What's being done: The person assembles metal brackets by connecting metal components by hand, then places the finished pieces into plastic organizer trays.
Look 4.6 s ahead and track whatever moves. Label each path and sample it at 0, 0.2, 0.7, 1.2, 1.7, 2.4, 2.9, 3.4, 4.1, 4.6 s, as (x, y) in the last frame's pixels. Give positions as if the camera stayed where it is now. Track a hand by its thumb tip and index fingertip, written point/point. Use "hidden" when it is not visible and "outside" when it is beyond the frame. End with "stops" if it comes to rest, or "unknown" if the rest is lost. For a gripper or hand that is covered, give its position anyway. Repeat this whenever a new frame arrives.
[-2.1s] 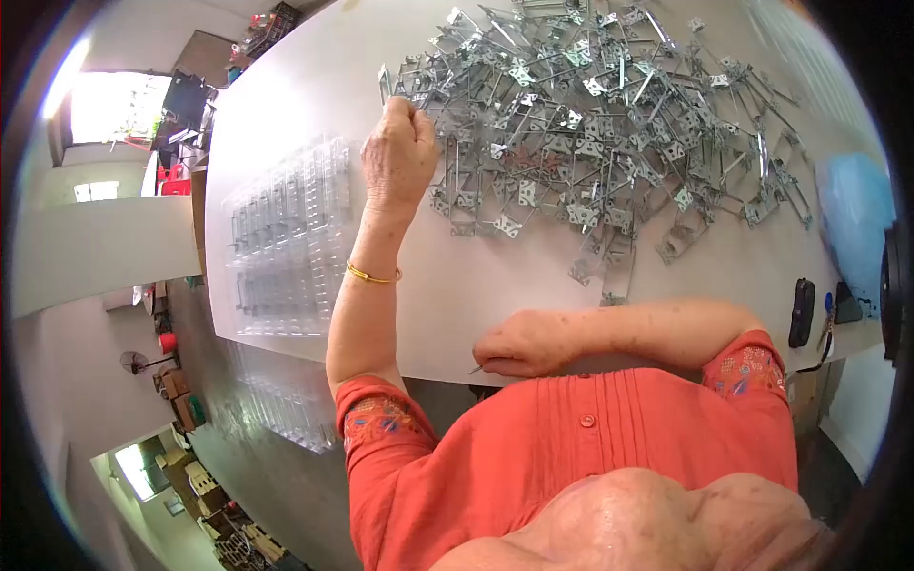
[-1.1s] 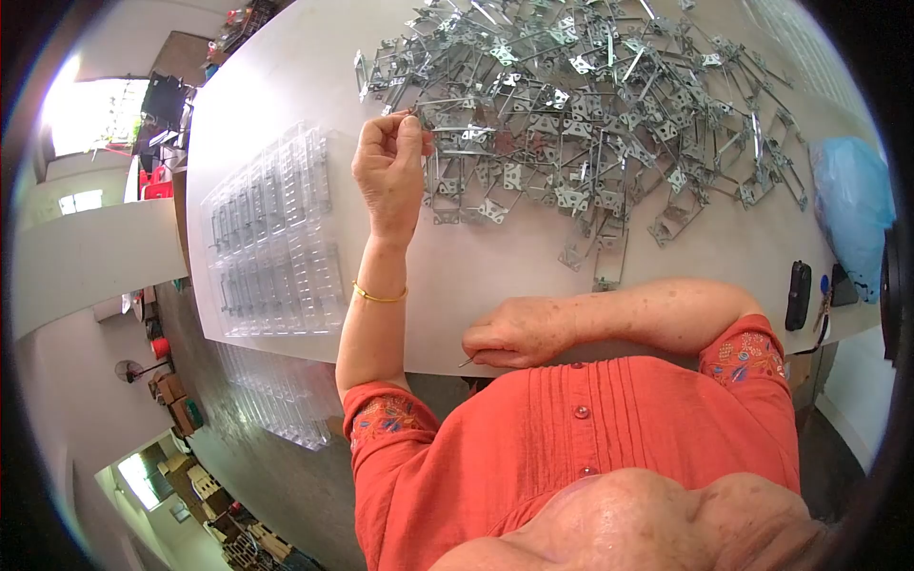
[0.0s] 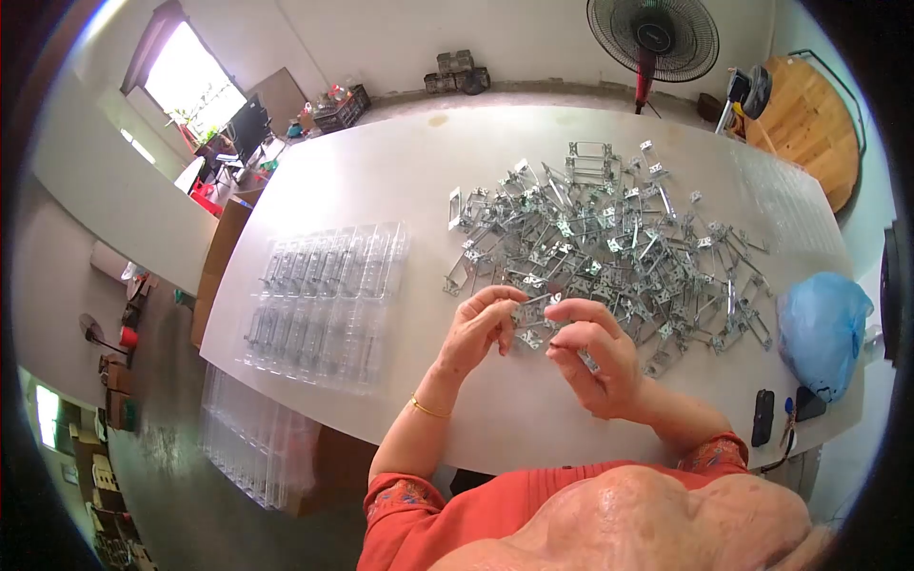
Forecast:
silver metal bracket: (533, 311) (534, 324) (543, 330) (542, 333) (523, 330) (536, 318) (534, 329) (536, 343) (523, 325) (530, 325)
left hand: (509, 301)/(523, 298) (519, 311)/(533, 313) (521, 325)/(537, 318) (543, 348)/(549, 320) (518, 309)/(542, 317) (527, 319)/(535, 314) (544, 336)/(540, 324) (551, 351)/(549, 336) (517, 312)/(534, 316) (528, 329)/(527, 328)
right hand: (557, 349)/(558, 341) (559, 342)/(561, 332) (569, 326)/(569, 315) (561, 321)/(561, 316) (564, 318)/(566, 313) (562, 322)/(564, 305) (557, 323)/(553, 317) (564, 312)/(568, 311) (560, 321)/(562, 319) (560, 320)/(554, 311)

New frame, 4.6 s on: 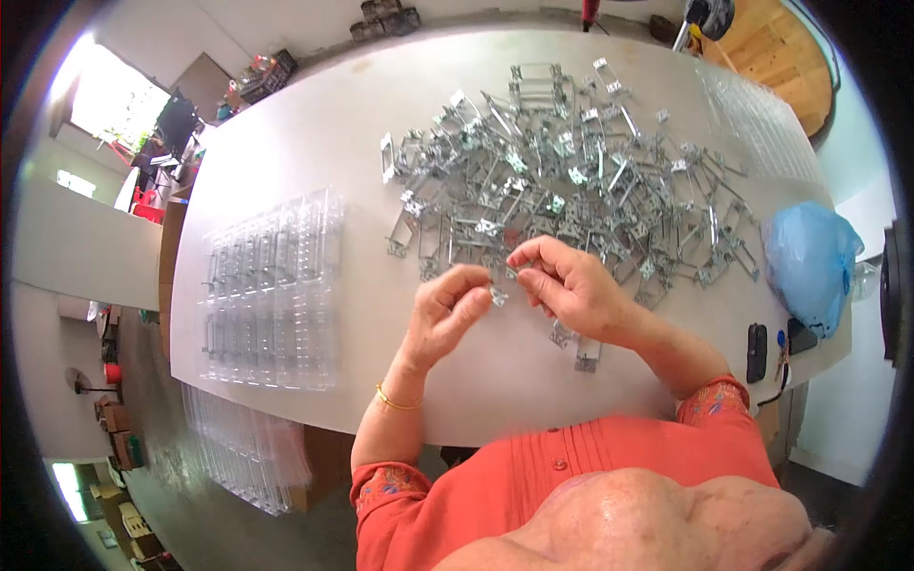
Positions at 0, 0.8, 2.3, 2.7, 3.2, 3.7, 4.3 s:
silver metal bracket: (488, 285) (498, 314) (488, 283) (498, 289) (491, 285) (469, 284) (482, 277)
thin metal pin tool: (510, 270) hidden (515, 272) (517, 259) (519, 244) (510, 256) (504, 273)
left hand: (487, 292)/(486, 288) (517, 323)/(514, 309) (492, 287)/(489, 283) (498, 296)/(508, 277) (490, 333)/(496, 254) (469, 295)/(479, 250) (476, 281)/(503, 278)
right hand: (523, 277)/(515, 267) (527, 269)/(529, 274) (535, 280)/(534, 275) (525, 293)/(519, 286) (532, 251)/(525, 257) (527, 260)/(525, 264) (519, 282)/(516, 281)

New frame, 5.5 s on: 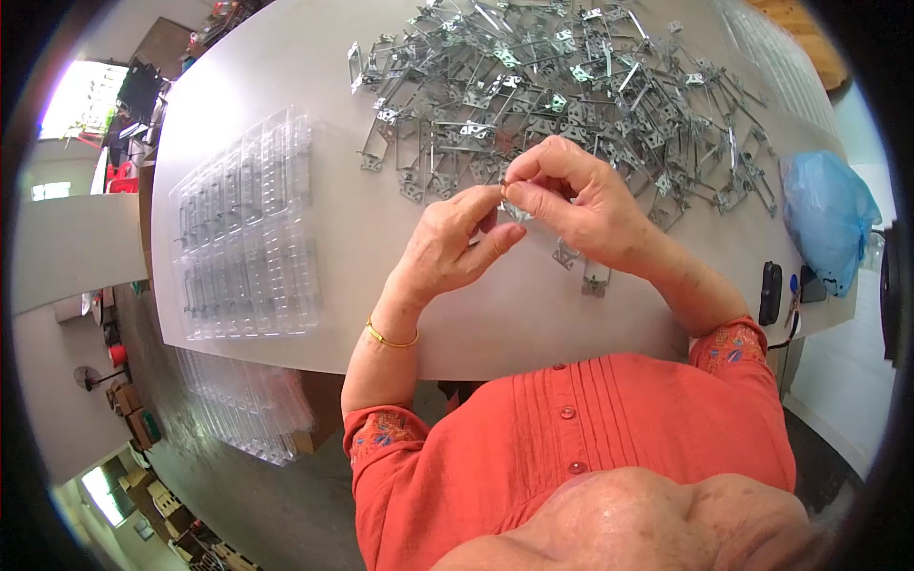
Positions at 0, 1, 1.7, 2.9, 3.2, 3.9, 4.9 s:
silver metal bracket: (496, 208) (466, 182) (502, 208) (467, 180) (474, 185) (479, 196) (495, 188)
thin metal pin tool: hidden (496, 177) hidden (491, 183) (495, 186) hidden (508, 163)
left hand: (522, 230)/(510, 199) (463, 191)/(493, 189) (510, 227)/(511, 206) (468, 187)/(490, 190) (476, 193)/(496, 198) (490, 212)/(493, 184) (498, 217)/(468, 167)
right hand: (518, 187)/(514, 183) (518, 185)/(507, 179) (515, 186)/(513, 194) (508, 194)/(504, 199) (511, 195)/(508, 202) (514, 207)/(510, 215) (520, 181)/(519, 172)

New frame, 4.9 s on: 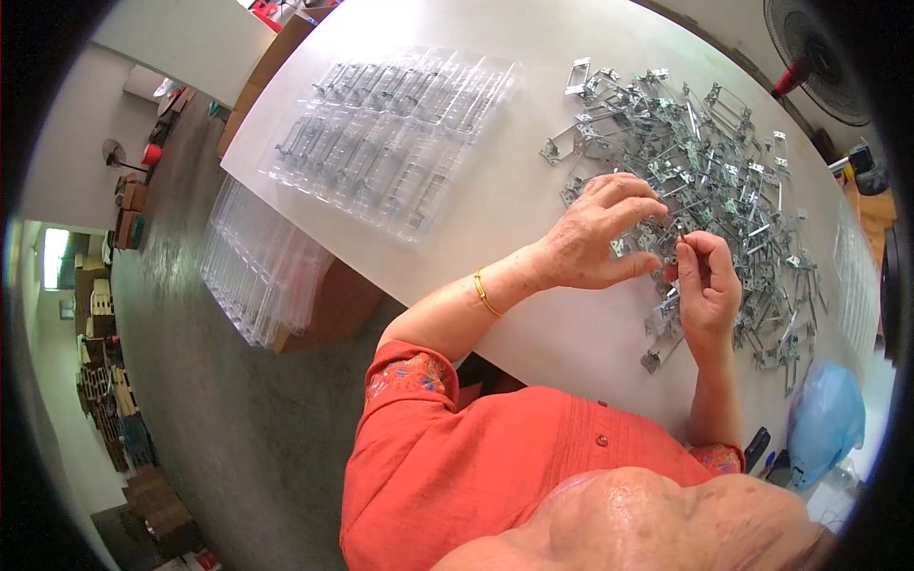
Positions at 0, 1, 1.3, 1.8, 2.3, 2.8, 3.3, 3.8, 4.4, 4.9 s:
silver metal bracket: (668, 243) (534, 165) (396, 176) (396, 180) (402, 185) stops
thin metal pin tool: (680, 233) (591, 305) (547, 327) (542, 322) (543, 324) (546, 319) stops
left hand: (653, 264)/(665, 217) (504, 185)/(515, 181) (370, 196)/(380, 186) (369, 187)/(378, 184) (378, 192)/(387, 182) (682, 409)/(710, 385) (688, 529)/(718, 513) (582, 570)/(652, 523) (560, 515)/(610, 487) (573, 515)/(627, 476)
right hand: (680, 250)/(682, 244) (606, 311)/(607, 303) (561, 332)/(563, 328) (556, 329)/(558, 323) (556, 330)/(559, 323) (562, 327)/(562, 321) stops

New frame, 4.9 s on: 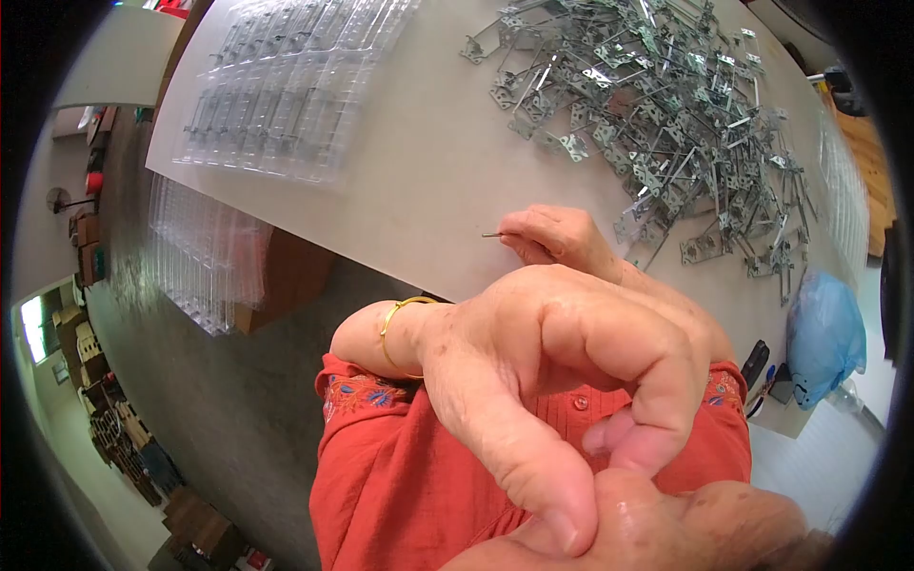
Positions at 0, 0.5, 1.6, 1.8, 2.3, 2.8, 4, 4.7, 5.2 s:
left hand: (507, 562)/(599, 481) (504, 549)/(594, 470) (522, 547)/(597, 459) (523, 534)/(599, 455) (524, 542)/(587, 468) (521, 540)/(582, 458) (510, 542)/(588, 460) (530, 559)/(583, 473) (572, 340)/(605, 354)

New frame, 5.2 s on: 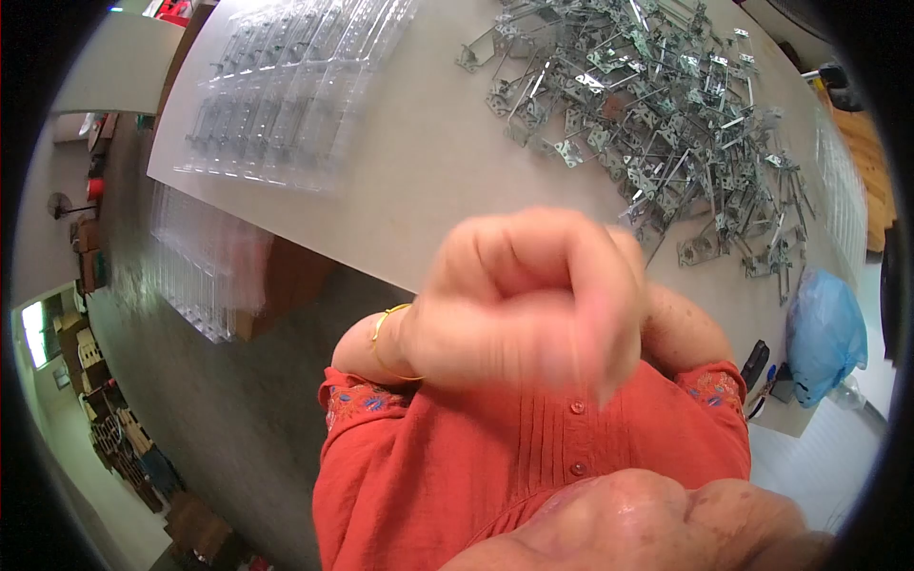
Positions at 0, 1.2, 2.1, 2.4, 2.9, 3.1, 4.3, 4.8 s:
silver metal bracket: hidden hidden hidden hidden (600, 93) (584, 118) (607, 195) (588, 189)
thin metal pin tool: hidden hidden (482, 315) (482, 315) (486, 313) (487, 311) hidden (660, 152)
left hand: (553, 335)/(592, 352) (638, 268)/(622, 250) (552, 85)/(549, 79) (578, 76)/(594, 66) (589, 78)/(595, 79) (589, 95)/(589, 92) (613, 172)/(624, 164) (576, 148)/(615, 175)
right hand: (505, 250)/(499, 242) (508, 269)/(498, 263) (508, 315)/(505, 306) (508, 312)/(507, 305) (508, 312)/(511, 304) (507, 311)/(509, 303) (661, 187)/(671, 171) (670, 173)/(676, 166)

